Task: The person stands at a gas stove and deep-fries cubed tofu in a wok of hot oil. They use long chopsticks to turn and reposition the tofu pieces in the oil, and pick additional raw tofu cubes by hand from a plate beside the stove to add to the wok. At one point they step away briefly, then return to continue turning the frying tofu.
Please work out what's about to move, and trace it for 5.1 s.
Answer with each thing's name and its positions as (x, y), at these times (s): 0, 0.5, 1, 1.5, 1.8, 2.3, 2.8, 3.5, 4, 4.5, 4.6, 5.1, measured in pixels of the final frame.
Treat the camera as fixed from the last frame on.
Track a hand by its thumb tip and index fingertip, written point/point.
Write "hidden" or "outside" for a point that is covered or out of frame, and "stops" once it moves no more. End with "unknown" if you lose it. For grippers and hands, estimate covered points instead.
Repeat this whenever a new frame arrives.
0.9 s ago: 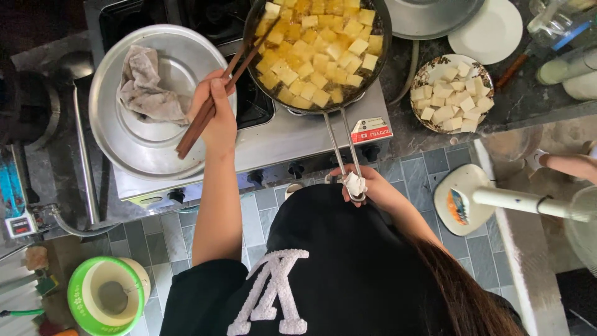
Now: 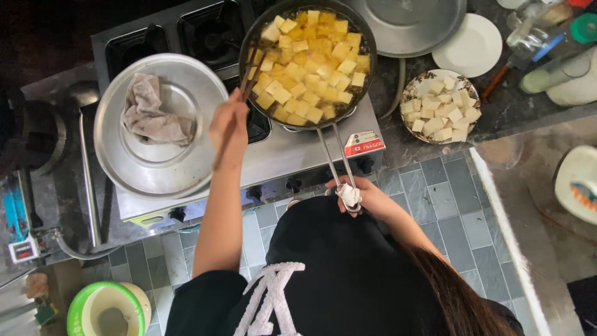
long wooden chopsticks: (238, 105) (262, 126) (258, 116) (265, 112) (238, 102) (250, 106) (209, 108) (252, 115) (194, 123) (212, 111) (223, 109) (240, 100)
pale yellow tofu cube: (271, 33) (271, 33) (267, 46) (270, 42) (267, 46) (275, 43) (273, 41) stops
left hand: (243, 107)/(242, 104) (264, 148)/(267, 142) (259, 140)/(266, 133) (263, 134)/(268, 128) (244, 122)/(246, 112) (260, 119)/(258, 111) (197, 107)/(204, 103) (253, 140)/(258, 134) (181, 116)/(191, 114) (206, 102)/(214, 96) (218, 97)/(226, 91) (240, 86)/(245, 85)

